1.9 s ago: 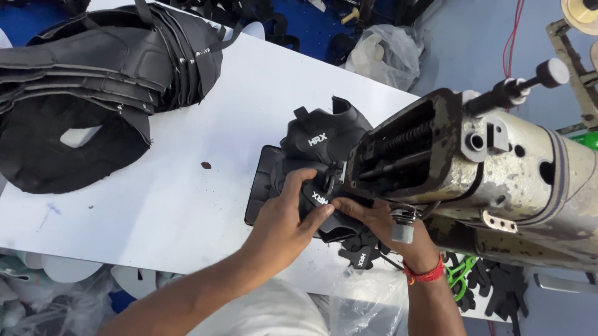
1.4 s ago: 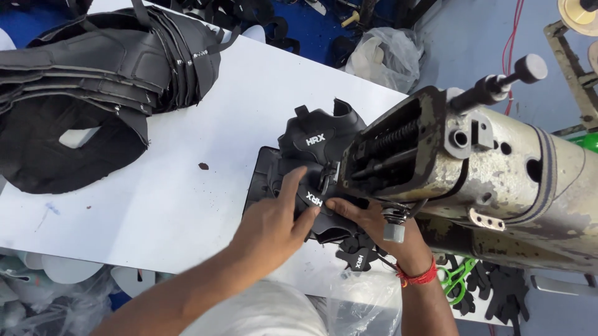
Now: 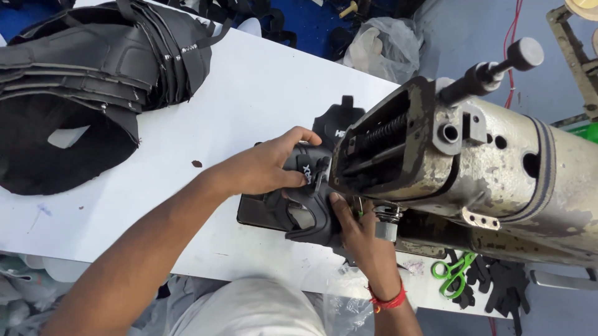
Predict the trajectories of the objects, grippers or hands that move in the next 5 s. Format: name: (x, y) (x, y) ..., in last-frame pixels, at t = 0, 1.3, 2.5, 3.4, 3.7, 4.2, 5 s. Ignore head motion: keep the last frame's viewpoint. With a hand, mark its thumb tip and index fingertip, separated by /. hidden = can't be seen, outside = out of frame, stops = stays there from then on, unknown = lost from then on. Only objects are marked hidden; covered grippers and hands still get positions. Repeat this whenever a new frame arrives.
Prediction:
black shoe upper with HRX heel patch: (336, 121) (336, 121) (242, 152) (239, 124) (237, 118) (295, 74) (295, 74)
black shoe upper with HRX heel patch: (306, 191) (302, 181) (302, 201) (295, 188) (291, 194) (313, 203) (312, 207)
green-handled thread snips: (360, 209) (356, 224) hidden hidden hidden (380, 236) (347, 218)
left hand: (304, 183)/(315, 146) (306, 197)/(295, 166) (268, 205)/(267, 220) (238, 190)/(228, 176) (232, 188)/(222, 174) (283, 219)/(295, 167) (308, 203)/(296, 187)
right hand: (354, 227)/(337, 197) (345, 216)/(344, 203) (372, 202)/(367, 202) (265, 197)/(294, 198) (263, 194)/(287, 197) (366, 238)/(358, 220) (320, 220)/(327, 216)

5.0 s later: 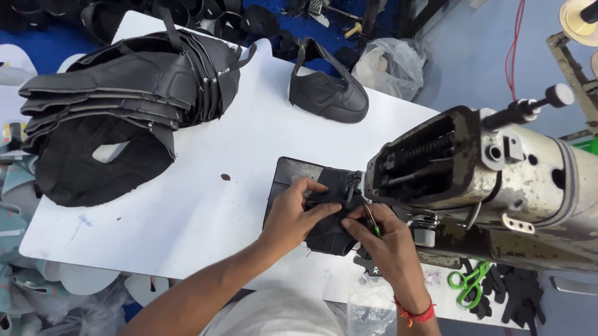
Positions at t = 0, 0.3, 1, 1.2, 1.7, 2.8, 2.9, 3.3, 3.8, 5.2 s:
black shoe upper with HRX heel patch: (333, 213) (333, 212) (336, 211) (337, 212) (334, 213) (336, 210) (335, 210) (336, 209) (335, 210) (332, 199)
green-handled thread snips: (373, 222) (372, 223) (385, 222) (386, 224) (387, 221) (395, 227) (394, 226) (398, 228) (392, 223) (386, 217)
left hand: (336, 208)/(322, 194) (336, 212)/(324, 192) (334, 211)/(325, 190) (335, 214)/(325, 189) (335, 214)/(326, 190) (341, 213)/(330, 186) (340, 213)/(330, 186) (340, 211)/(329, 187) (340, 211)/(328, 185) (339, 198)/(341, 192)
right hand: (348, 224)/(353, 221) (338, 226)/(361, 223) (360, 212)/(365, 213) (355, 214)/(364, 216) (354, 216)/(361, 216) (369, 219)/(371, 217) (368, 218)/(370, 217) (384, 212)/(373, 214) (365, 214)/(369, 207) (362, 205)/(368, 213)

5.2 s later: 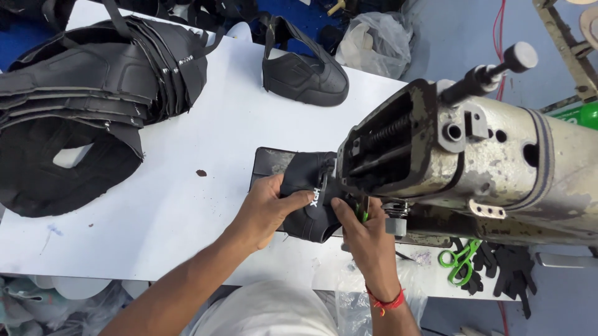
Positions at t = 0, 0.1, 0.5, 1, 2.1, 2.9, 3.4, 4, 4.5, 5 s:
black shoe upper with HRX heel patch: (311, 194) (311, 194) (310, 188) (311, 189) (311, 171) (310, 176) (299, 194) (304, 203) (306, 204) (309, 205)
green-handled thread snips: (363, 211) (363, 210) (365, 202) (344, 256) (350, 231) (364, 220) (357, 237) (356, 243) (353, 239) hidden
left hand: (310, 196)/(314, 188) (311, 193)/(313, 185) (311, 189)/(313, 177) (312, 201)/(313, 172) (319, 184)/(310, 160) (304, 182)/(301, 176) (306, 245)/(315, 250) (311, 178)/(311, 166) (316, 168)/(304, 170) (313, 207)/(303, 170)
right hand: (337, 201)/(345, 208) (338, 200)/(343, 206) (341, 200)/(333, 189) (319, 241)/(334, 218) (336, 218)/(342, 193) (346, 209)/(344, 195) (333, 229)/(345, 201) (343, 237)/(340, 202) (346, 239)/(340, 201) (343, 231)/(337, 204)

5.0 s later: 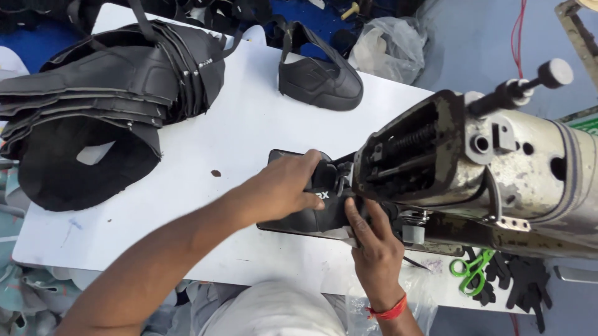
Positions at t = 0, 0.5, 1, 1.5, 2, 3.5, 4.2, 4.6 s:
black shoe upper with HRX heel patch: (320, 202) (317, 201) (327, 190) (324, 180) (345, 159) (323, 160) stops
green-handled thread snips: hidden hidden hidden hidden hidden (322, 274) (378, 247) (407, 232)
left hand: (324, 203)/(315, 166) (321, 200)/(331, 168) (326, 199)/(327, 167) (329, 173)/(337, 145) (344, 162)/(356, 137) (229, 192)/(230, 194) (232, 211)/(230, 215) (217, 214)/(214, 218)
right hand: (353, 229)/(349, 200) (357, 226)/(348, 199) (370, 209)/(354, 185) (369, 214)/(358, 190) (369, 219)/(359, 195) (322, 275)/(320, 257) (388, 271)/(388, 263) (407, 240)/(413, 228)

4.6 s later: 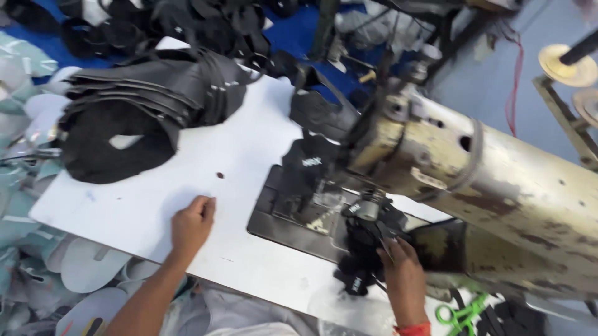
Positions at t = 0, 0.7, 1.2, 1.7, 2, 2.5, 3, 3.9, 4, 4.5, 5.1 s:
black shoe upper with HRX heel patch: (306, 166) (306, 166) (306, 166) (306, 166) (308, 162) (305, 161) (303, 159) (296, 154) stops
black shoe upper with pull loop: (119, 144) (119, 144) (119, 144) (119, 144) (119, 144) (119, 144) (119, 144) (119, 144) (119, 144) (121, 175) (234, 183)
black HRX logo patch: (354, 280) (354, 280) (354, 280) (332, 260) (329, 263) (329, 261) (326, 260) (351, 271) (359, 274) (345, 264) (342, 262)
green-handled thread snips: (385, 243) (389, 253) (395, 247) (345, 272) (340, 273) (339, 271) (336, 269) (369, 284) (370, 281) (377, 269) (361, 275)
left hand: (214, 200)/(210, 204) (215, 198)/(212, 203) (214, 199)/(210, 204) (284, 140)/(290, 110) (287, 148)/(299, 137) (294, 131)/(297, 131) (302, 128)/(296, 134) (240, 132)/(242, 121) (145, 128)/(140, 118) (61, 195)/(57, 203) (241, 232)/(236, 196)
right hand: (384, 249)/(391, 239) (386, 257)/(393, 255) (400, 262)/(407, 237) (336, 261)/(342, 254) (333, 261)/(340, 255) (332, 259)/(339, 253) (330, 258)/(337, 253) (353, 265)/(356, 265) (372, 270)/(370, 277) (354, 263)/(360, 252) (350, 271)/(363, 249)

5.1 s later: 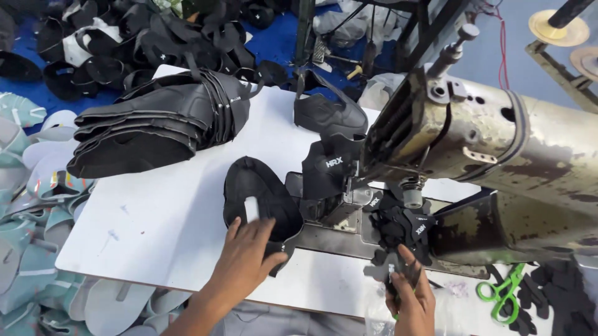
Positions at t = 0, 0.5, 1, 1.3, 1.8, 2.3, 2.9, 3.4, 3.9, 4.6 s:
black shoe upper with pull loop: (262, 207) (287, 254) (348, 284) (344, 263) (352, 266) (346, 262) (330, 264) (330, 265) (333, 266) (337, 235)
black HRX logo patch: (383, 269) (397, 277) (392, 285) (395, 267) (342, 279) (336, 274) (330, 268) (331, 268) (334, 270) (336, 242)
green-handled thread snips: (408, 278) (424, 294) (432, 264) (444, 280) (387, 287) (387, 284) (377, 248) (378, 248) (382, 251) (380, 226)
left hand: (281, 255)/(269, 219) (288, 272)/(284, 264) (349, 295)/(337, 259) (342, 264)/(328, 238) (335, 264)/(331, 250) (338, 259)/(326, 249) (334, 256)/(322, 246) (335, 258)/(323, 248) (337, 260)/(325, 250) (334, 226)/(325, 227)
right hand: (396, 276)/(403, 252) (406, 294)/(398, 289) (401, 273)/(405, 268) (407, 273)/(409, 259) (357, 281)/(359, 278) (360, 278)/(361, 269) (340, 267)/(359, 241) (342, 267)/(357, 244) (349, 271)/(366, 254) (350, 243)/(368, 217)

